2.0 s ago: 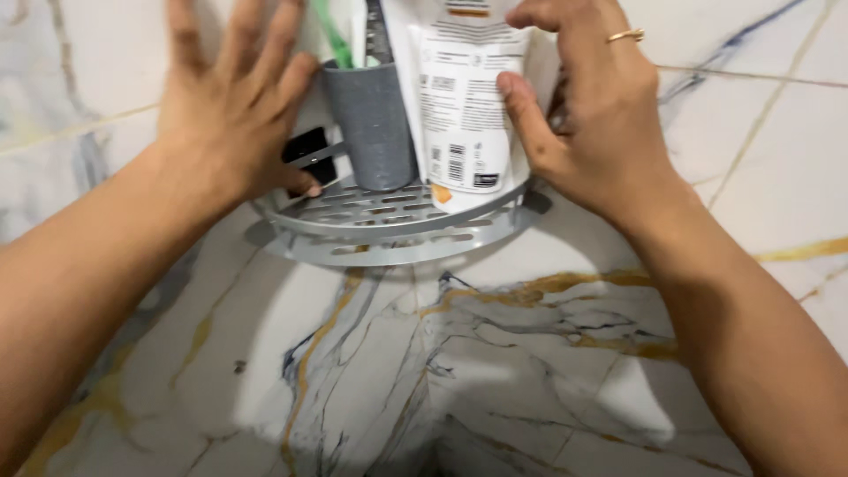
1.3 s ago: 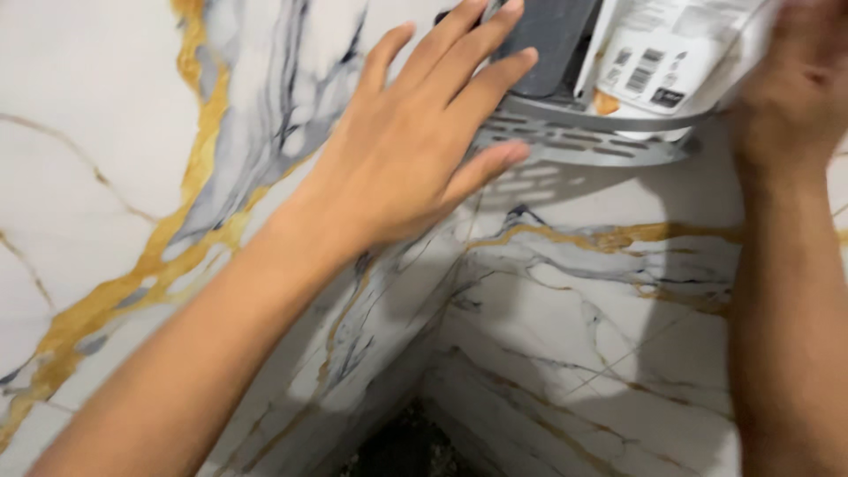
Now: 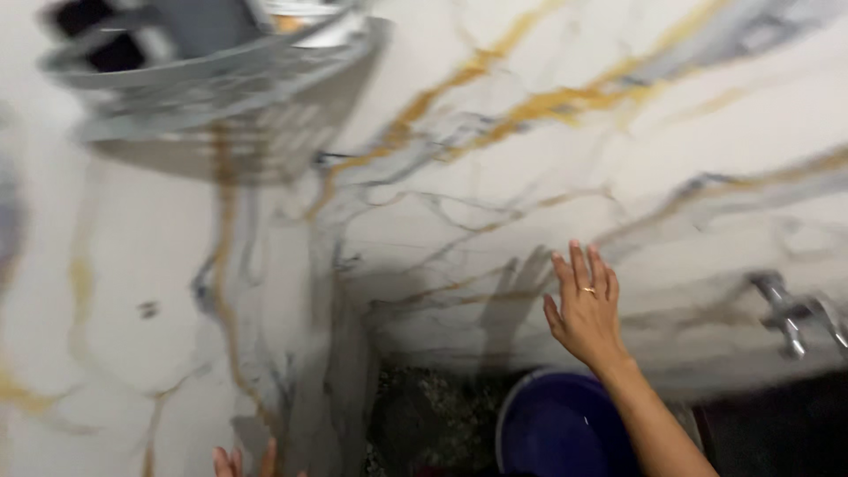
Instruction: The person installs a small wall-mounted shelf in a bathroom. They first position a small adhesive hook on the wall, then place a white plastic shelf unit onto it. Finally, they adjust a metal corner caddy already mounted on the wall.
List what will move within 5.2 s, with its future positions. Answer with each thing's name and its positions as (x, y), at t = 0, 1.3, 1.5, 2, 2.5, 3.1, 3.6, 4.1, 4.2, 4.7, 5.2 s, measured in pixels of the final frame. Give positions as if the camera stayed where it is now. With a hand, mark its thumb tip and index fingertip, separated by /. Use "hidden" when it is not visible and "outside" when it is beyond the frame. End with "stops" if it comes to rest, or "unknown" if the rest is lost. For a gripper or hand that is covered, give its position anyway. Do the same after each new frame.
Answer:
left hand: (298, 450)/(260, 429) (194, 109)/(199, 135) (196, 94)/(195, 144) (89, 115)/(72, 83) (78, 81)/(90, 63) (306, 15)/(281, 29) (262, 35)/(262, 57) (144, 60)/(144, 49) (149, 65)/(144, 45) (143, 119)/(116, 32) (135, 101)/(118, 36)
right hand: (551, 296)/(563, 255) (581, 392)/(597, 355) (575, 397)/(590, 361) (574, 399)/(589, 365) (566, 391)/(577, 354) (579, 403)/(593, 367) (562, 386)/(571, 350) (525, 370)/(519, 330) (505, 343)/(499, 306) (276, 140)/(213, 43) (349, 80)/outside

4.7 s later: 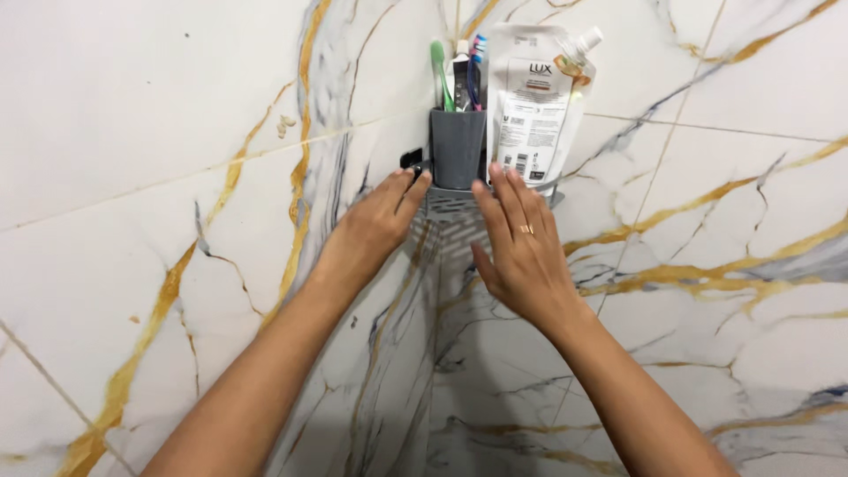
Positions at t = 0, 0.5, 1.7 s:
left hand: (404, 215)/(422, 172) (404, 205)/(418, 173) (417, 221)/(437, 212)
right hand: (477, 247)/(479, 188) (524, 226)/(548, 174) unknown

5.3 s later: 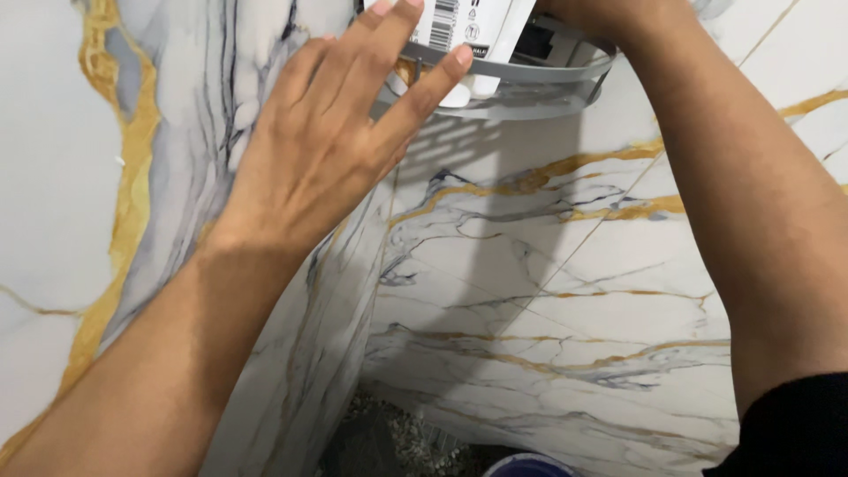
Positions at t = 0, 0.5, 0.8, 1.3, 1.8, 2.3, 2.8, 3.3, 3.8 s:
white Lux refill pouch: (470, 29) (465, 17) (468, 38) (475, 32) (476, 26) (480, 10) (473, 27) (474, 28) (470, 22)
left hand: (388, 104)/(456, 52) (400, 108)/(458, 49) (395, 126)/(455, 52) (382, 83)/(473, 32) (405, 84)/(479, 37) (414, 85)/(482, 36) (391, 102)/(475, 42) (396, 109)/(472, 44) (418, 132)/(469, 55)

